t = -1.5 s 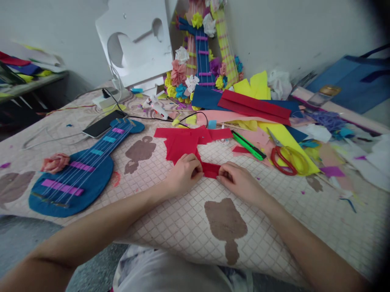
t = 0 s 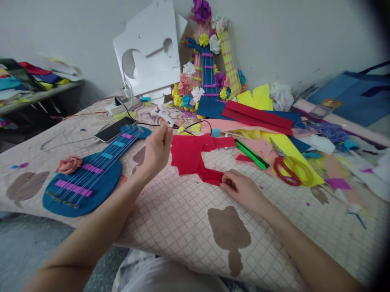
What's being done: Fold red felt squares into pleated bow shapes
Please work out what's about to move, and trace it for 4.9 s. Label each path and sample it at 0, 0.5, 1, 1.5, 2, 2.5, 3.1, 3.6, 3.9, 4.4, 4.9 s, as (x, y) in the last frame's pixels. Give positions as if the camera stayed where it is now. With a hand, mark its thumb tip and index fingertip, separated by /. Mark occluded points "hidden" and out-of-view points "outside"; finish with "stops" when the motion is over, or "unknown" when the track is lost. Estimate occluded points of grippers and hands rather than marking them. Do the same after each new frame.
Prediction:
left hand: (169, 130)/(167, 143) (164, 133)/(163, 135) (207, 182)/(203, 181) (206, 182)/(203, 181) (204, 178)/(203, 181) (204, 178)/(202, 180) (203, 178)/(206, 177) (209, 180)/(206, 180) (203, 179)/(207, 172) (205, 179)/(211, 176) (208, 179)/(209, 178)
right hand: (224, 184)/(225, 186) (224, 184)/(225, 187) (224, 185)/(226, 186) (224, 183)/(226, 186) (224, 182)/(225, 185) (224, 183)/(226, 186) (227, 184)/(226, 183) (221, 183)/(224, 183) (226, 185)/(226, 184) (222, 187)/(219, 180) (227, 187)/(219, 181)

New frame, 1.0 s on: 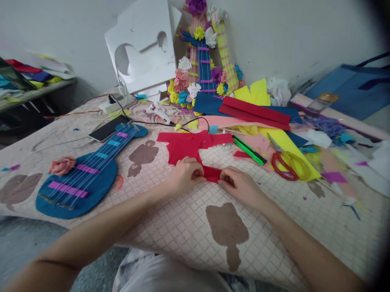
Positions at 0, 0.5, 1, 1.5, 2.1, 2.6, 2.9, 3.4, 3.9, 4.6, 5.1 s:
small red felt piece: (211, 174) (212, 174) (211, 174) (211, 173) (212, 174) (212, 174) (212, 174) (212, 175) (212, 173) (212, 176) (216, 180)
left hand: (204, 179)/(201, 179) (203, 179)/(201, 179) (202, 176)/(201, 178) (202, 175)/(200, 178) (200, 175)/(203, 174) (207, 178)/(203, 177) (200, 176)/(205, 170) (202, 176)/(208, 173) (205, 176)/(206, 175) (208, 182)/(202, 173) (209, 184)/(212, 183)
right hand: (222, 181)/(223, 183) (222, 180)/(224, 183) (222, 179)/(223, 182) (221, 180)/(224, 182) (224, 181)/(223, 180) (219, 179)/(222, 180) (224, 181)/(223, 180) (220, 184)/(217, 177) (224, 184)/(217, 178) (231, 184)/(226, 189) (228, 186)/(226, 188)

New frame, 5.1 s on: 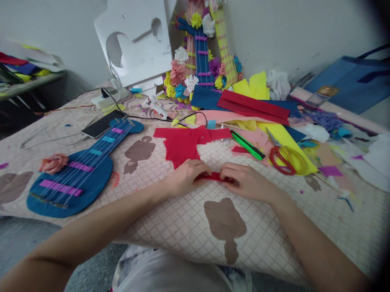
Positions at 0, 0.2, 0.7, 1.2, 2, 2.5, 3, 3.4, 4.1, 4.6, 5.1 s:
small red felt piece: (214, 176) (215, 176) (214, 175) (214, 175) (210, 171) (212, 171) (212, 169) (211, 166) (211, 167) stops
left hand: (207, 179)/(210, 178) (206, 176)/(208, 175) (204, 171)/(206, 171) (202, 173)/(204, 171) (212, 174)/(209, 166) (210, 172)/(212, 173) (208, 168)/(208, 168) (206, 167)/(201, 159) (207, 164)/(202, 164) (207, 167)/(205, 161) (208, 168)/(206, 167)
right hand: (226, 181)/(224, 184) (224, 178)/(225, 181) (224, 173)/(227, 177) (224, 174)/(226, 177) (224, 172)/(225, 174) (215, 175)/(215, 175) (217, 171)/(218, 175) (220, 169)/(220, 172) (219, 169)/(219, 172) (216, 171)/(218, 173) (214, 175)/(217, 176)

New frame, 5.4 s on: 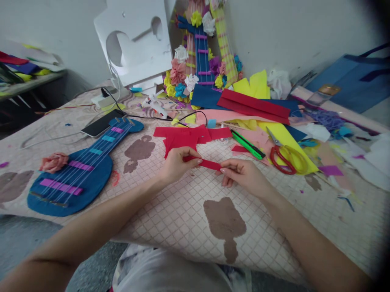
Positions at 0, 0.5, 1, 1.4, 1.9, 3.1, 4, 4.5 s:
left hand: (203, 162)/(201, 160) (212, 174)/(209, 170) (208, 167)/(204, 160) (204, 165)/(200, 156) (204, 164)/(201, 163) (200, 158)/(199, 161) (201, 154)/(199, 158) (210, 161)/(208, 166)
right hand: (220, 170)/(218, 168) (214, 175)/(216, 178) (216, 170)/(221, 174) (217, 170)/(220, 174) (216, 172)/(220, 175) (220, 171)/(221, 172) (221, 169)/(225, 173) (224, 166)/(218, 166)

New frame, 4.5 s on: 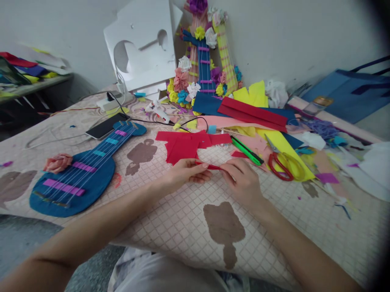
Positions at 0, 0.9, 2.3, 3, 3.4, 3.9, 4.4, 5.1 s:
small red felt piece: (213, 167) (210, 174) (209, 184) stops
left hand: (211, 166)/(208, 170) (212, 172)/(206, 173) (210, 185)/(209, 183) (207, 186)/(207, 182) (206, 185)/(210, 185) (205, 183)/(206, 186) stops
right hand: (225, 170)/(219, 170) (211, 176)/(214, 177) (223, 167)/(224, 171) (221, 186)/(220, 186) (220, 188)/(218, 189) (223, 189)/(221, 189) (220, 186)/(220, 188) (218, 186)/(221, 183)

